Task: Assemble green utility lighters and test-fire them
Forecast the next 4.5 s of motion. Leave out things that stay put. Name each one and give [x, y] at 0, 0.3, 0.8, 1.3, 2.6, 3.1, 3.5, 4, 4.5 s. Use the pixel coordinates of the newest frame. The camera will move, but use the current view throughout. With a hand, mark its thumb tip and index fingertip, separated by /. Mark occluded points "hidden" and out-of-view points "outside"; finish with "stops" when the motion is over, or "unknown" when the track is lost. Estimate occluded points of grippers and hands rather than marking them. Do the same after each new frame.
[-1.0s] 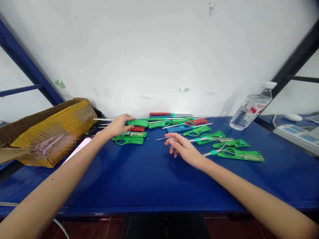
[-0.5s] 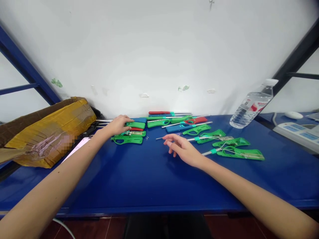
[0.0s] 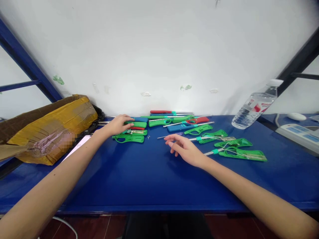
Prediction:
green lighter shell half: [130, 139] [130, 139] [130, 139] [130, 139] [130, 139] [130, 139] [139, 141] [136, 142] [155, 152]
left hand: [134, 124]/[135, 121] [143, 136]/[146, 133] [146, 144]/[151, 142] [144, 143]/[148, 137] [141, 140]/[142, 136] [140, 142]/[143, 143] [141, 141]/[145, 137] [137, 146]/[140, 138] [155, 156]/[159, 143]
right hand: [168, 143]/[164, 141] [172, 144]/[168, 143] [172, 146]/[169, 147] [172, 146]/[169, 146] [173, 141]/[169, 139] [173, 142]/[173, 136] [173, 143]/[172, 137] [170, 146]/[167, 141] [165, 155]/[160, 143]

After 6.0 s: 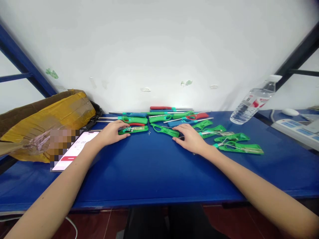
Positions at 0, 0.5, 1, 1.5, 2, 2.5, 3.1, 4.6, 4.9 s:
green lighter shell half: [135, 129] [135, 130] [136, 129] [137, 127] [151, 139] [159, 147] [157, 145] stops
lighter nozzle and fuel tank assembly: [130, 129] [131, 130] [132, 129] [133, 126] [145, 138] [154, 145] [153, 144] [155, 141] [154, 141]
left hand: [131, 134]/[130, 127] [132, 134]/[133, 129] [133, 133]/[136, 128] [134, 130]/[135, 126] [143, 142]/[150, 135] [154, 152]/[160, 142] [151, 150]/[155, 140] [142, 144]/[149, 142] [143, 144]/[149, 141]
right hand: [173, 138]/[171, 130] [173, 138]/[171, 129] [173, 138]/[171, 130] [173, 138]/[171, 131] [172, 139]/[167, 133] [167, 150]/[164, 145] [169, 144]/[166, 143] [170, 141]/[166, 139] [170, 141]/[166, 139]

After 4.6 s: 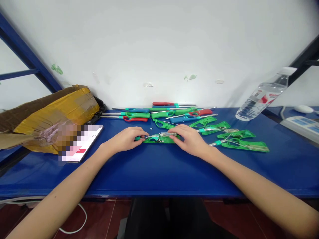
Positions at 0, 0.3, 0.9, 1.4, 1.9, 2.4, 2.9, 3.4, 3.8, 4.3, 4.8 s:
green lighter shell half: [159, 139] [158, 139] [162, 140] [162, 140] [162, 140] [162, 140] [162, 140] [159, 145] [159, 146] [159, 146] [163, 145]
left hand: [144, 139]/[150, 137] [145, 139]/[151, 136] [144, 134]/[148, 133] [144, 130]/[149, 129] [147, 133]/[151, 132] [147, 136]/[151, 136] [147, 137]/[152, 135] [145, 142]/[149, 134] [144, 137]/[149, 136] [155, 151]/[156, 141] [152, 148]/[149, 146]
right hand: [171, 136]/[167, 134] [171, 136]/[167, 134] [173, 132]/[170, 129] [170, 133]/[167, 131] [169, 136]/[167, 134] [174, 135]/[168, 133] [169, 145]/[165, 141] [163, 142]/[157, 141] [160, 142]/[159, 142] [164, 136]/[163, 138] [167, 135]/[163, 135]

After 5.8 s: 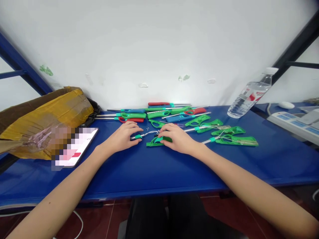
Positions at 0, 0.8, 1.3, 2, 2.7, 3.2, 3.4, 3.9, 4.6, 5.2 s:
lighter nozzle and fuel tank assembly: [149, 133] [149, 132] [154, 130] [154, 126] [156, 138] [155, 138] [155, 137] [156, 136] [157, 136] [157, 134]
teal lighter trigger: [157, 140] [153, 134] [151, 131] stops
left hand: [141, 139]/[142, 134] [145, 135]/[149, 134] [144, 133]/[147, 131] [144, 134]/[148, 131] [146, 143]/[149, 140] [144, 144]/[150, 139] [143, 142]/[149, 139] [146, 143]/[152, 140] [147, 144]/[154, 137] [147, 140]/[153, 135]
right hand: [161, 141]/[158, 139] [156, 135]/[154, 134] [165, 129]/[164, 128] [167, 128]/[165, 126] [171, 141]/[168, 139] [169, 140]/[166, 139] [168, 138]/[166, 136] [168, 140]/[165, 137] [169, 138]/[166, 134] [168, 137]/[166, 134]

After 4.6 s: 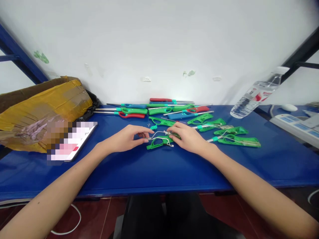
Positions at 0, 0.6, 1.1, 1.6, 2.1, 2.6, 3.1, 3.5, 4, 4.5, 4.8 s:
green lighter shell half: [161, 142] [161, 142] [161, 142] [161, 142] [161, 142] [161, 142] [161, 142] [153, 139] [154, 139] [148, 136] [144, 136]
lighter nozzle and fuel tank assembly: [159, 133] [158, 131] [158, 131] [160, 132] [159, 132] [157, 132] [153, 133] [148, 134] [149, 135] [143, 133] [140, 131]
left hand: [148, 141]/[155, 134] [148, 137]/[154, 132] [149, 139]/[154, 135] [149, 141]/[154, 134] [148, 140]/[152, 135] [147, 136]/[152, 132] [142, 135]/[148, 130] [138, 137]/[147, 132] [149, 144]/[151, 131] [141, 140]/[141, 133] [136, 138]/[136, 131]
right hand: [171, 136]/[167, 132] [169, 135]/[167, 132] [169, 134]/[167, 130] [173, 130]/[169, 128] [171, 131]/[168, 129] [174, 128]/[171, 126] [170, 134]/[167, 133] [163, 136]/[159, 133] [163, 134]/[160, 133] [172, 128]/[170, 129] [173, 128]/[171, 130]

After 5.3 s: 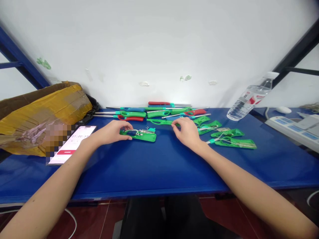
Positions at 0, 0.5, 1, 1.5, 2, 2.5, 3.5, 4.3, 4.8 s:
green lighter shell half: [162, 121] [160, 119] [154, 142] [152, 144] [152, 144] [152, 144] [149, 140] [155, 141] [155, 138]
green lighter shell half: [140, 135] [144, 131] stops
lighter nozzle and fuel tank assembly: [136, 131] [140, 128] [139, 128] [139, 122] [149, 129] [148, 129] [151, 136] [155, 137] [154, 134]
left hand: [133, 138]/[132, 131] [141, 135]/[136, 129] [132, 130]/[134, 129] [132, 121]/[135, 121] [139, 130]/[146, 129] [139, 130]/[146, 129] [144, 144]/[152, 134] [149, 145]/[153, 138] [148, 142]/[150, 134]
right hand: [174, 125]/[172, 127] [175, 123]/[173, 125] [169, 141]/[167, 143] [166, 141]/[165, 142] [159, 139]/[155, 125] [151, 126]/[146, 125] [158, 138]/[154, 134] [163, 138]/[158, 136] [164, 135]/[159, 131]

